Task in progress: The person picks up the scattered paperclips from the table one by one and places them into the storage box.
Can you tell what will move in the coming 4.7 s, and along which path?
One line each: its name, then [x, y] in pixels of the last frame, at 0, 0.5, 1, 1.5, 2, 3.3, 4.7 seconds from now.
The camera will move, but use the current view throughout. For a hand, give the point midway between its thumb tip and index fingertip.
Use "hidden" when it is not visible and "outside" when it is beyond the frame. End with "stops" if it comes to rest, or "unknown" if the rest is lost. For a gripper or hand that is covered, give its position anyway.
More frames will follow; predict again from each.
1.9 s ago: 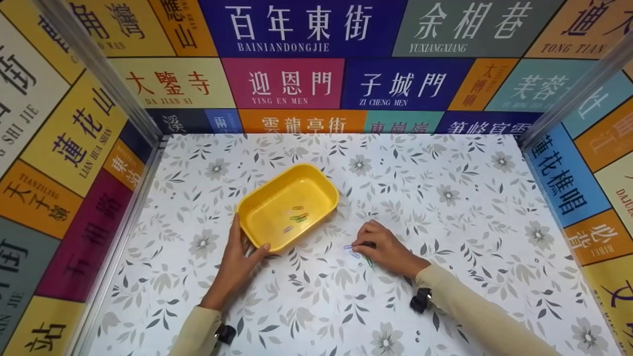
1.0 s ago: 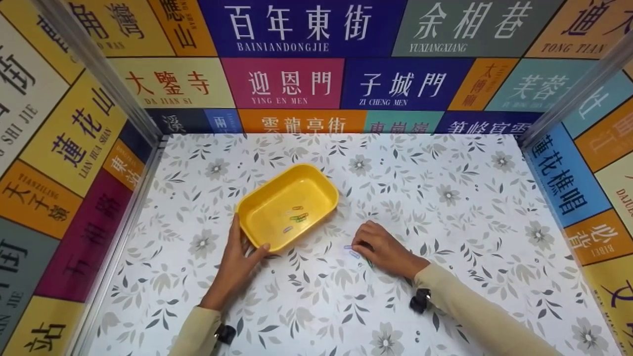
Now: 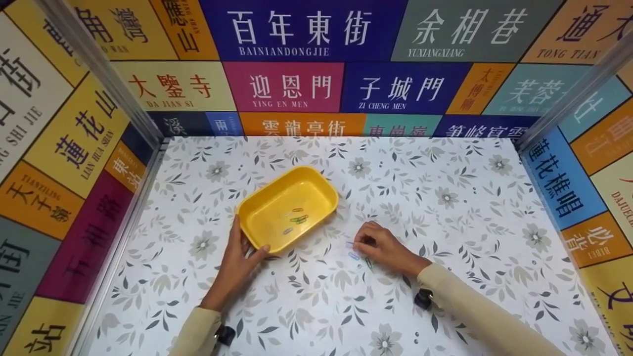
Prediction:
blue paperclip: [349, 243] [350, 238] [350, 230] [349, 222] [342, 220] [337, 209] [322, 208]
right hand: [361, 242] [361, 237] [361, 228] [360, 221] [353, 218] [347, 207] [334, 204]

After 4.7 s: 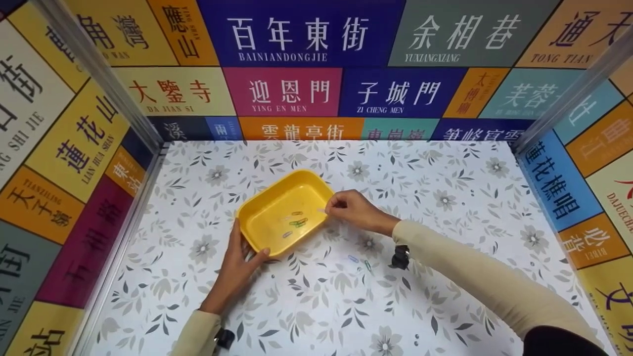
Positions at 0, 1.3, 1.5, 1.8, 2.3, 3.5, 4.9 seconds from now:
blue paperclip: [321, 211] [309, 205] [306, 203] [302, 203] [298, 205] [290, 205] hidden
right hand: [333, 207] [321, 201] [318, 199] [314, 200] [309, 201] [303, 199] [299, 200]

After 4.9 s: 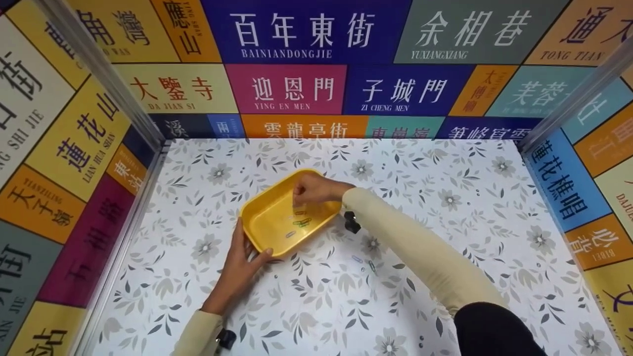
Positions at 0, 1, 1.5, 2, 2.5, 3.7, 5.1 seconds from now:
right hand: [302, 200] [308, 206] [322, 212] [335, 219] [349, 229] [363, 242] [366, 253]

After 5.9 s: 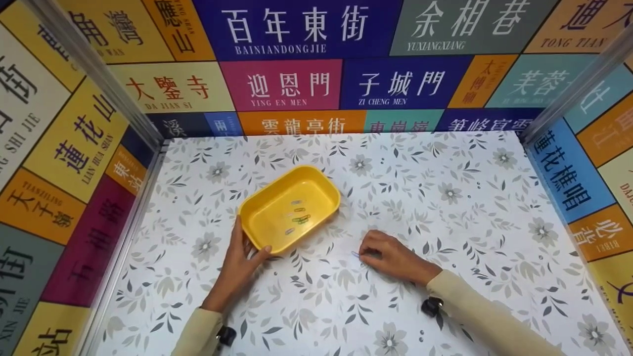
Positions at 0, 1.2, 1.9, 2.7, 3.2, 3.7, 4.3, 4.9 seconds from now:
blue paperclip: [356, 254] [355, 254] [356, 250] [358, 244] [357, 240] [355, 237] [354, 236] [349, 230]
right hand: [367, 253] [367, 252] [369, 248] [371, 241] [371, 238] [368, 235] [366, 233] [361, 227]

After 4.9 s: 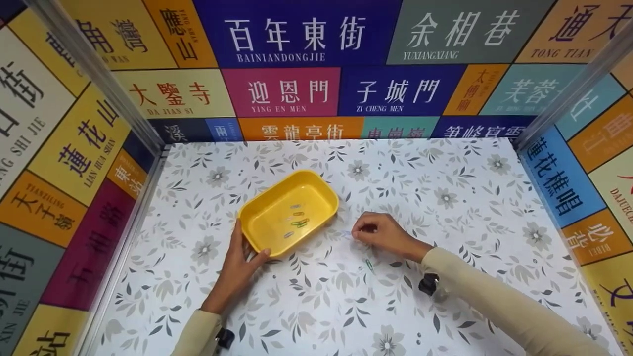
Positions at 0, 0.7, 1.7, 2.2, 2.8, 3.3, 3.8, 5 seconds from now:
blue paperclip: [347, 233] [341, 230] [332, 220] [326, 216] [314, 214] [309, 211] [304, 213] [292, 215]
right hand: [359, 231] [352, 226] [342, 217] [337, 212] [326, 210] [321, 207] [316, 208] [304, 207]

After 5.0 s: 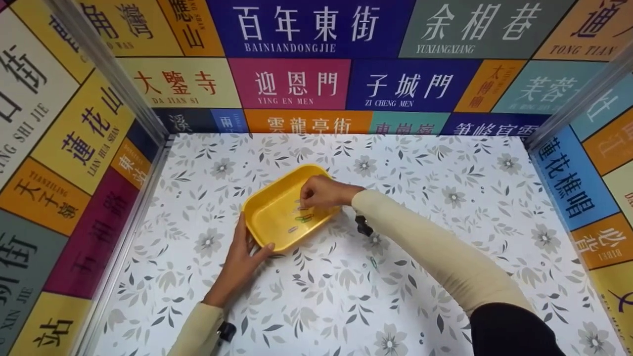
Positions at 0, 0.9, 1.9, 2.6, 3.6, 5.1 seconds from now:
blue paperclip: [297, 210] [291, 217] stops
right hand: [309, 202] [305, 210] [302, 212] [324, 211] [361, 220] [384, 245]

